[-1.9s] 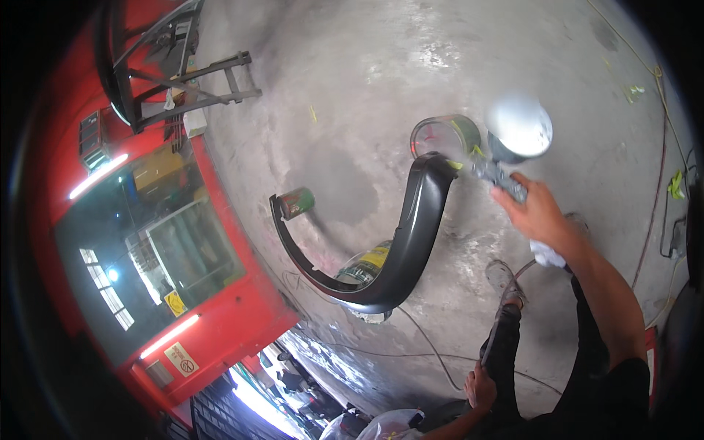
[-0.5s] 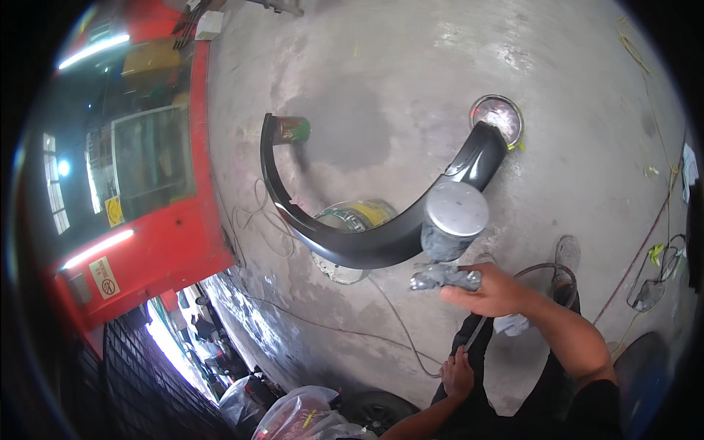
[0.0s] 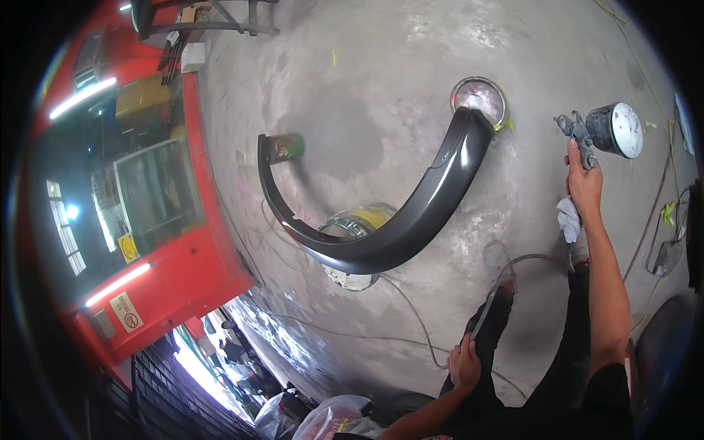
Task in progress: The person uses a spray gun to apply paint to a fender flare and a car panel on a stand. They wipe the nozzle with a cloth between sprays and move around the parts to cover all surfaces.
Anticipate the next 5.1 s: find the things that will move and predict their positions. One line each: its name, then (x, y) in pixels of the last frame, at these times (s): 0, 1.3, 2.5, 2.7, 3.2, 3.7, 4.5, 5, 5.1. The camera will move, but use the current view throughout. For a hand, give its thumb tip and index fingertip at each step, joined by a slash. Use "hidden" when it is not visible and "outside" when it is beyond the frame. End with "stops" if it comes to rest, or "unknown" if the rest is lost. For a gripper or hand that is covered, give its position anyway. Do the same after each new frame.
spray gun with paint cup: (594, 134) (529, 298) (496, 297) (525, 293) (350, 300) (312, 287) (538, 264) (340, 320) (317, 313)
air hose: (497, 284) (430, 331) (440, 343) (441, 340) (404, 348) (391, 343) (429, 331) (343, 332) (338, 334)
left hand: (473, 344)/(468, 335) (399, 355)/(400, 346) (378, 373)/(380, 366) (379, 373)/(380, 366) (370, 365)/(371, 359) (366, 360)/(367, 354) (364, 356)/(366, 350) (333, 337)/(336, 330) (329, 338)/(332, 332)
right hand: (567, 146)/(567, 164) (493, 298)/(497, 293) (465, 303)/(477, 308) (482, 286)/(496, 297) (337, 314)/(354, 309) (307, 310)/(326, 302) (499, 264)/(506, 274) (323, 323)/(333, 321) (305, 322)/(314, 317)

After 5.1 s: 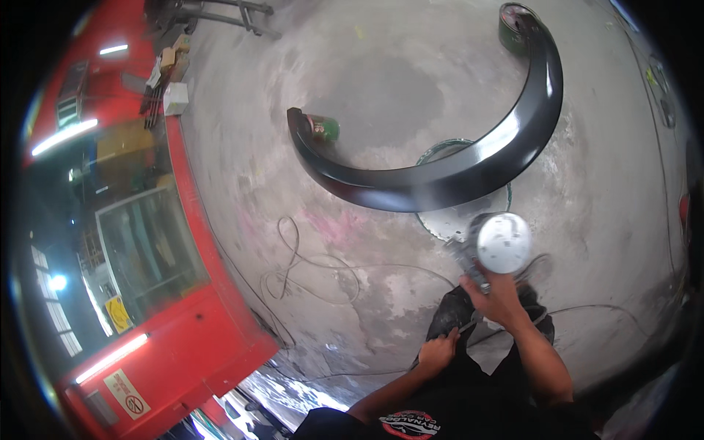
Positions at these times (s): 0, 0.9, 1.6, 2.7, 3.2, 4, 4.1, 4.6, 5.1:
spray gun with paint cup: (485, 249) (559, 257) (363, 256) (550, 271) (351, 248) (474, 281) (475, 300) (307, 229) (322, 249)
air hose: (468, 326) (438, 321) (366, 312) (389, 307) (318, 282) (362, 304) (353, 297) (287, 260) (286, 263)
left hand: (457, 338)/(455, 329) (394, 351)/(392, 343) (350, 326)/(350, 319) (331, 320)/(335, 311) (306, 290)/(310, 283) (299, 296)/(303, 289) (292, 293)/(298, 287) (264, 261)/(269, 254) (251, 255)/(258, 250)
right hand: (468, 278)/(475, 267) (532, 261)/(536, 255) (345, 270)/(356, 261) (519, 261)/(529, 261) (324, 253)/(340, 247) (442, 259)/(451, 268) (441, 271)/(454, 278) (286, 228)/(301, 227) (297, 244)/(316, 244)

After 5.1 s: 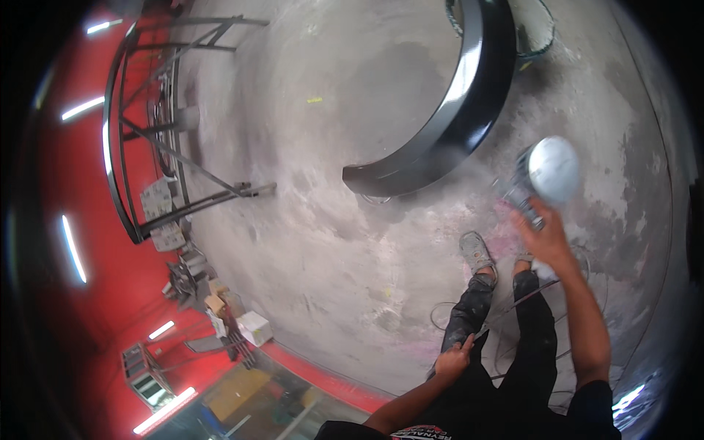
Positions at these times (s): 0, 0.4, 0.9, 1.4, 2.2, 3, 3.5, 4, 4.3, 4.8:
spray gun with paint cup: (536, 181) (624, 146) (489, 242) (551, 240) (375, 234) (529, 211) (374, 222) (494, 186) (582, 157) (359, 195)
air hose: (512, 307) (503, 292) (463, 327) (428, 302) (406, 314) (437, 299) (409, 303) (450, 297) (456, 290) (422, 294)
left hand: (469, 349)/(471, 335) (463, 345)/(465, 331) (433, 356)/(433, 344) (403, 347)/(402, 336) (399, 354)/(396, 345) (407, 345)/(405, 335) (404, 343)/(401, 333) (406, 338)/(406, 329) (407, 337)/(406, 327) (401, 339)/(399, 329)
right hand: (514, 215)/(524, 200) (596, 143)/(596, 143) (480, 264)/(483, 248) (516, 233)/(521, 231) (363, 252)/(374, 244) (493, 219)/(508, 215) (358, 245)/(372, 236) (464, 206)/(484, 203) (529, 160)/(550, 168) (343, 226)/(368, 212)

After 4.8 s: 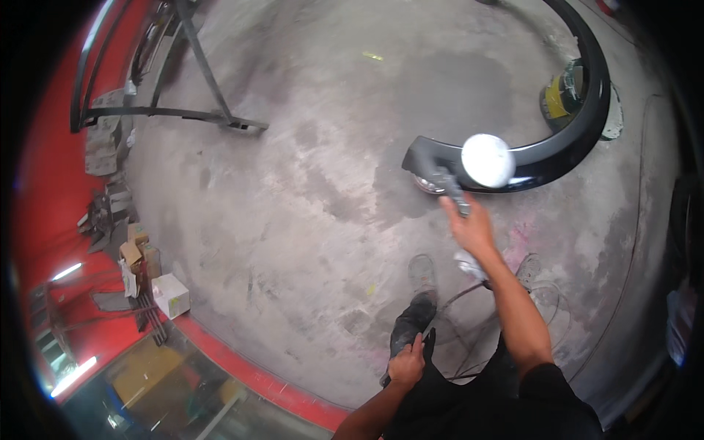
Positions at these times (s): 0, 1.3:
spray gun with paint cup: (470, 174) (656, 289)
air hose: (454, 299) (482, 307)
left hand: (421, 347)/(419, 336) (421, 345)/(403, 332)
right hand: (443, 200)/(457, 196) (649, 297)/(642, 290)

